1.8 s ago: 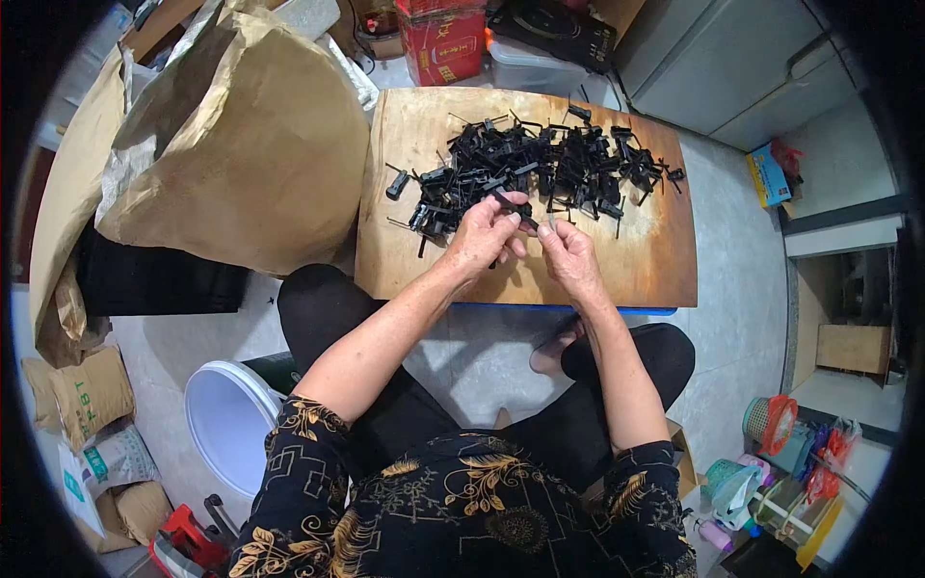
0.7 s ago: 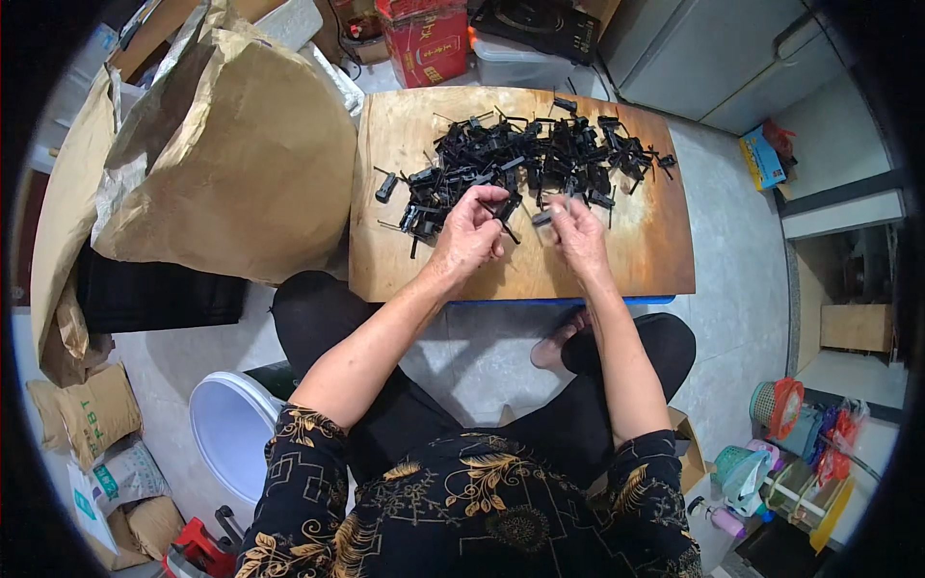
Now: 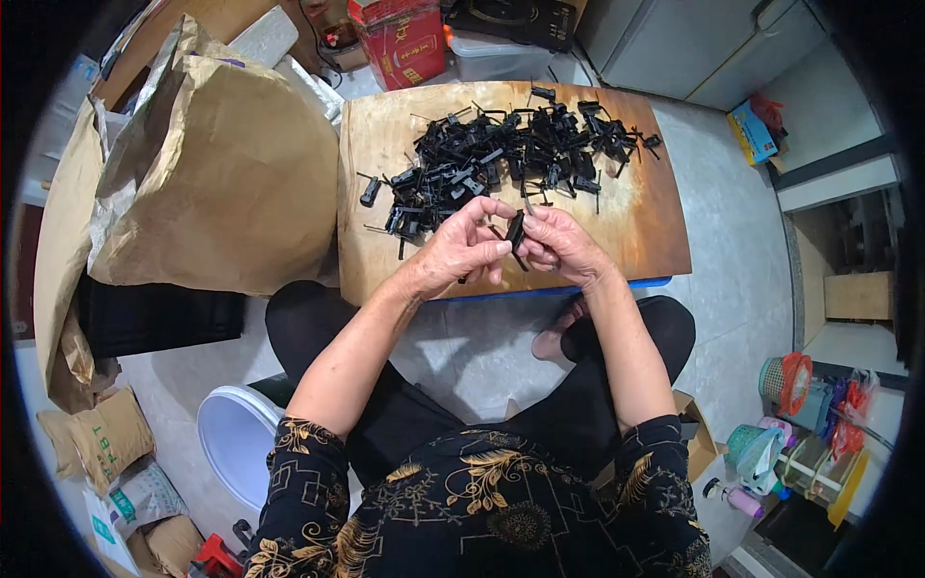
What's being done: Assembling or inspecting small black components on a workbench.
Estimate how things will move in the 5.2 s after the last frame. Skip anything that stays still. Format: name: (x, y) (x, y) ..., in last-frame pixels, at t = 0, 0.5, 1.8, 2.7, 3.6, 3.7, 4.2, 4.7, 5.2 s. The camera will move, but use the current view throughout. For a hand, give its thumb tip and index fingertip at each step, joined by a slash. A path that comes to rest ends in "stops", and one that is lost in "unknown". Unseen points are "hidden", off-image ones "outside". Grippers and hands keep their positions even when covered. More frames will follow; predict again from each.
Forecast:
small trimming knife: (528, 207) (524, 231) hidden (525, 207) hidden hidden hidden hidden hidden
black plastic clip: (516, 230) (514, 254) (483, 222) (485, 227) (491, 212) stops
left hand: (510, 245)/(511, 218) (515, 268)/(519, 228) (490, 235)/(484, 210) (486, 222)/(500, 199) (488, 221)/(494, 196) stops
right hand: (527, 217)/(522, 229) (526, 246)/(520, 255) (493, 227)/(492, 228) (510, 217)/(503, 211) (507, 216)/(488, 213) (506, 216)/(488, 213) (502, 214)/(486, 205) (499, 213)/(484, 201) (491, 213)/(479, 207)

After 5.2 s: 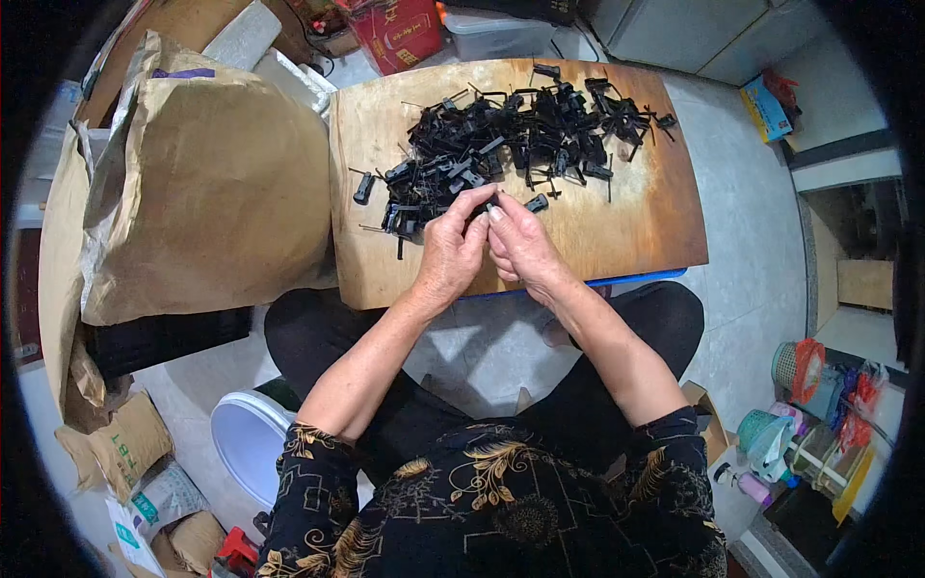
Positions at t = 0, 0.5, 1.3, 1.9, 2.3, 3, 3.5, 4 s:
black plastic clip: (487, 204) (287, 278) hidden hidden hidden hidden hidden hidden
black plastic clip: (536, 204) (527, 209) (474, 290) (479, 297) (477, 274) (475, 266) (472, 267) (450, 270)
left hand: (483, 216)/(489, 187) (297, 296)/(290, 262) (376, 327)/(395, 297) (474, 289)/(488, 269) (477, 281)/(478, 252) (476, 276)/(476, 249) (470, 277)/(470, 248) (451, 266)/(443, 230)
right hand: (490, 209)/(477, 202) (528, 209)/(523, 184) (502, 273)/(487, 255) (504, 298)/(493, 275) (494, 273)/(478, 254) (482, 270)/(467, 250) (475, 264)/(461, 246) (482, 275)/(474, 266)

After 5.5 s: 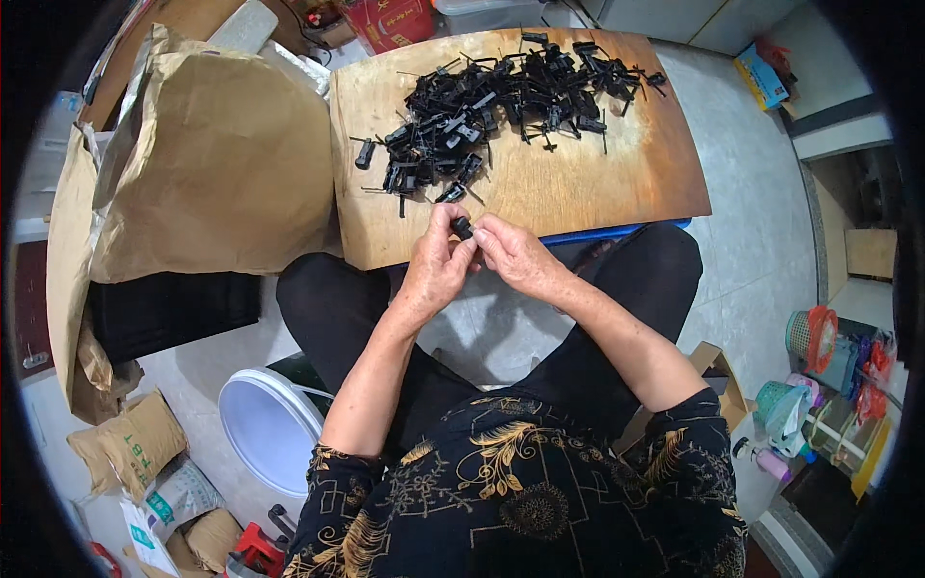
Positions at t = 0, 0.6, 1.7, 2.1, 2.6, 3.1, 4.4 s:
black plastic clip: (461, 228) (429, 228) (454, 287) (452, 277) hidden hidden (453, 279)
black plastic clip: (470, 169) (468, 174) (480, 259) (469, 228) (467, 231) (470, 231) (480, 241)
left hand: (476, 240)/(467, 218) (417, 199)/(421, 204) (471, 239)/(499, 251) (478, 236)/(476, 213) (487, 241)/(474, 216) (487, 244)/(476, 220) (477, 234)/(493, 209)
right hand: (476, 233)/(480, 243) (479, 185)/(471, 161) (512, 256)/(480, 236) (504, 232)/(497, 221) (489, 235)/(487, 246) (485, 237)/(492, 250) (494, 226)/(482, 218)

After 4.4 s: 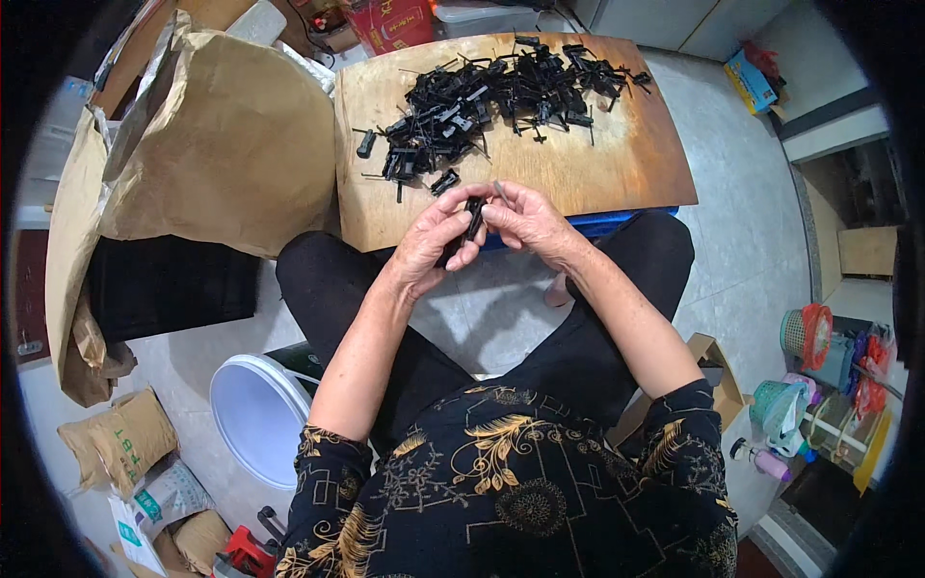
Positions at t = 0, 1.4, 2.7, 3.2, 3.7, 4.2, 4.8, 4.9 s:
small trimming knife: (500, 191) hidden hidden hidden (487, 192) (485, 188) stops
black plastic clip: (474, 217) (470, 196) hidden hidden hidden hidden hidden hidden
black plastic clip: (445, 182) (445, 182) (463, 196) (488, 223) (458, 187) (472, 197) (459, 185) (450, 180)
left hand: (472, 210)/(487, 190) (473, 210)/(472, 186) (297, 301)/(289, 261) (479, 208)/(503, 200) (470, 197)/(467, 173) (484, 208)/(480, 192) (473, 195)/(467, 175) (459, 185)/(454, 165)
right hand: (487, 204)/(476, 199) (480, 198)/(463, 191) (480, 200)/(463, 179) (504, 218)/(482, 198) (492, 196)/(485, 192) (485, 200)/(480, 206) (480, 188)/(475, 187) (483, 186)/(478, 182)

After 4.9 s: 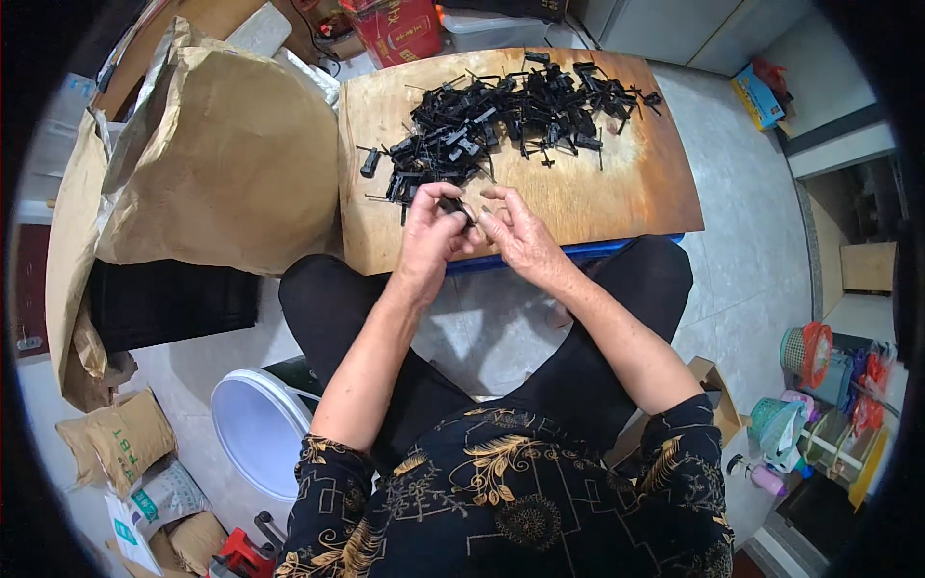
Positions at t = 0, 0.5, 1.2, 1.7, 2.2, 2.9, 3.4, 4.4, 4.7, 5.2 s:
small trimming knife: (486, 210) (507, 212) (506, 213) (487, 218) (502, 210) (518, 201) hidden (506, 208) (508, 219) hidden
black plastic clip: (454, 208) (480, 247) (482, 240) (476, 216) (476, 213) (477, 214) (463, 240) hidden hidden hidden
black plastic clip: (588, 143) (588, 143) (588, 143) (588, 143) (588, 143) (588, 143) (584, 138) (484, 224) (484, 231) (474, 217)
left hand: (464, 213)/(459, 192) (478, 241)/(497, 221) (479, 239)/(494, 213) (479, 229)/(485, 202) (476, 225)/(481, 198) (477, 225)/(482, 195) (465, 207)/(471, 211) (508, 248)/(494, 203) (506, 248)/(497, 215) (489, 225)/(487, 207)
right hand: (487, 214)/(483, 209) (492, 227)/(484, 227) (491, 232)/(470, 219) (495, 217)/(478, 221) (486, 219)/(469, 212) (515, 204)/(513, 194) (596, 150)/(600, 143) (498, 223)/(502, 229) (497, 239)/(505, 243) (495, 219)/(484, 210)

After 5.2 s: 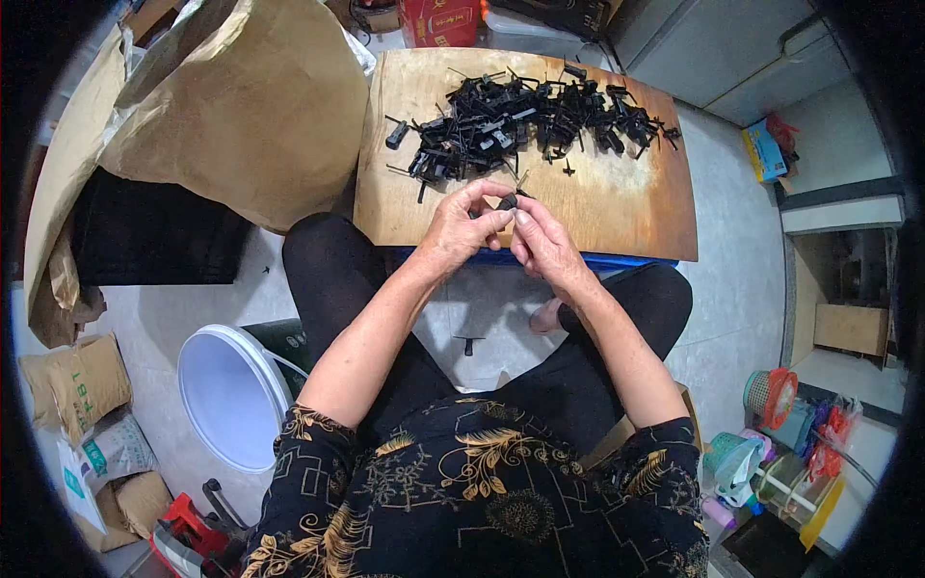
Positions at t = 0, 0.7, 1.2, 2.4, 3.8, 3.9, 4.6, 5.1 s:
small trimming knife: hidden hidden hidden hidden (495, 251) (491, 275) hidden hidden
black plastic clip: (507, 204) (507, 205) (496, 196) (507, 216) (462, 202) (456, 199) (463, 184) (466, 188)
left hand: (511, 216)/(511, 199) (505, 217)/(513, 196) (491, 206)/(495, 182) (511, 233)/(509, 207) (480, 219)/(461, 189) (472, 215)/(453, 187) (472, 230)/(459, 194) (478, 229)/(466, 202)
right hand: (519, 212)/(505, 202) (510, 209)/(500, 203) (505, 210)/(497, 207) (518, 213)/(512, 236) (497, 245)/(497, 255) (485, 286)/(493, 287) (471, 326)/(472, 321) (476, 351)/(478, 349)

